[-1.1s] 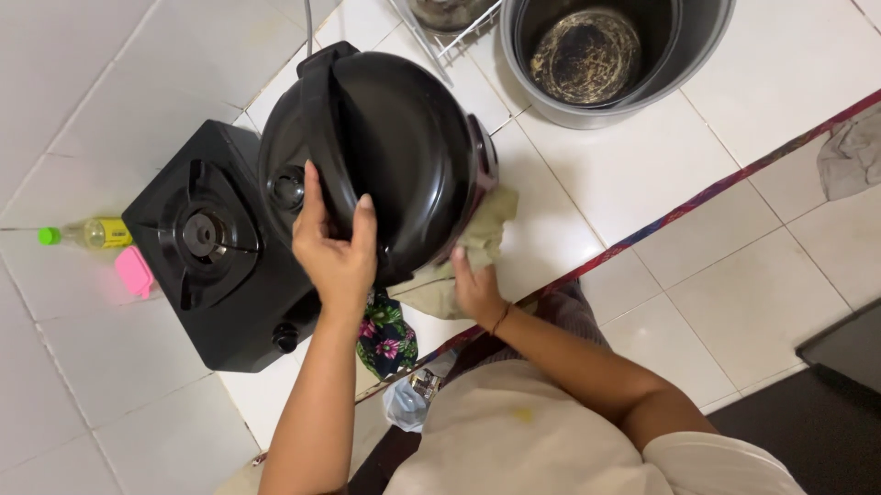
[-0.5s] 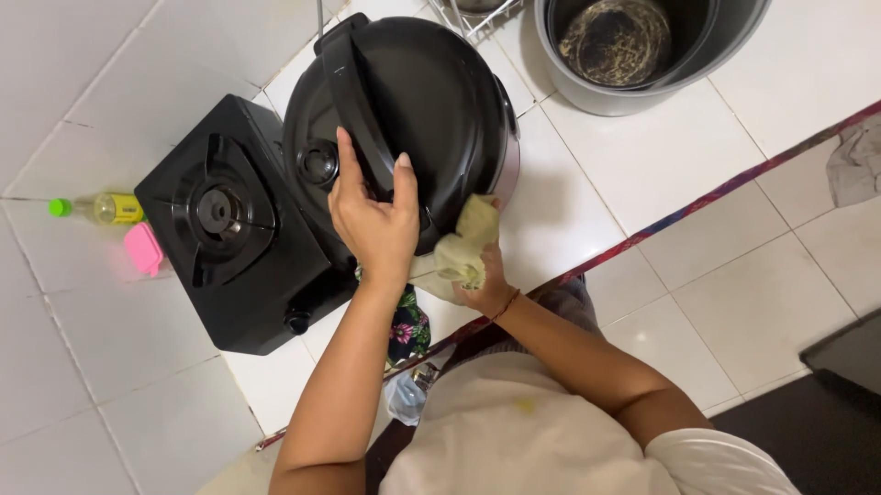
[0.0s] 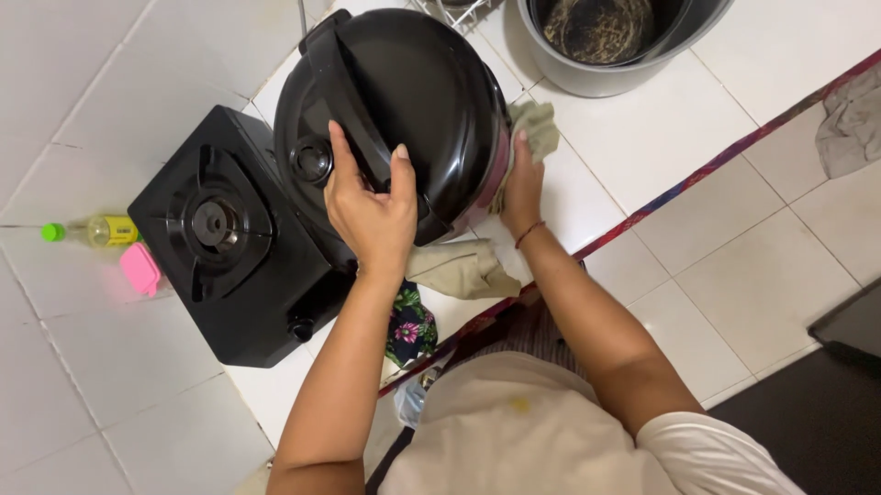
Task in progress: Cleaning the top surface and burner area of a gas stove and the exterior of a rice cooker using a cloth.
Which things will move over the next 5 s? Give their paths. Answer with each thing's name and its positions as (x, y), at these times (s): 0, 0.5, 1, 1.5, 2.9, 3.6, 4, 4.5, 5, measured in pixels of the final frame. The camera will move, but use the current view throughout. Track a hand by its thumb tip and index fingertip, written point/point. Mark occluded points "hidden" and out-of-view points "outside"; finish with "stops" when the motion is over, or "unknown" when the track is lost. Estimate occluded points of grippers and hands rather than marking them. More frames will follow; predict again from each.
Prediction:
olive green cleaning cloth: (530, 138) (474, 173) (442, 225) (410, 211) (294, 113) (373, 77) (391, 129) (508, 205) (413, 301)
rice cooker with black lid: (391, 131) (380, 128) (364, 132) (352, 132) (315, 150) (321, 151) (319, 153) (326, 152) (328, 158)
left hand: (403, 151)/(332, 120) (400, 150)/(330, 121) (338, 151)/(332, 116) (309, 160)/(325, 114) (314, 162)/(252, 133) (316, 161)/(259, 130) (302, 156)/(253, 132) (311, 157)/(268, 131) (331, 323)/(386, 254)
right hand: (524, 138)/(499, 139) (451, 207)/(458, 179) (441, 248)/(440, 231) (421, 231)/(392, 209) (327, 132)/(292, 118) (422, 99)/(364, 73) (407, 155)/(376, 144) (515, 217)/(497, 200) (405, 262)/(399, 253)

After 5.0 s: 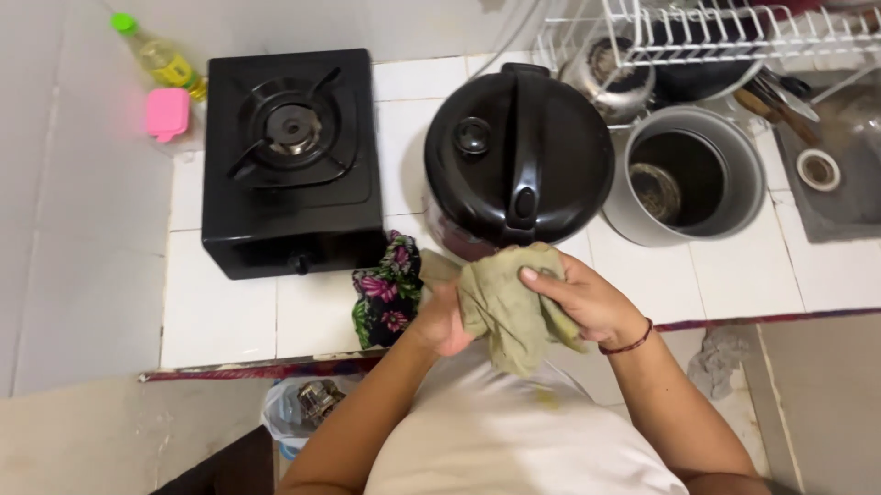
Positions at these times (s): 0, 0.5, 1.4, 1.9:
olive green cleaning cloth: (512, 302) (414, 211) (492, 150) (462, 199)
left hand: (443, 279)/(506, 256) (402, 218)/(418, 199) (492, 208)/(489, 181) (440, 241)/(442, 237)
right hand: (529, 271)/(512, 263) (561, 153)/(561, 146) (553, 125)/(564, 91) (558, 125)/(562, 91)

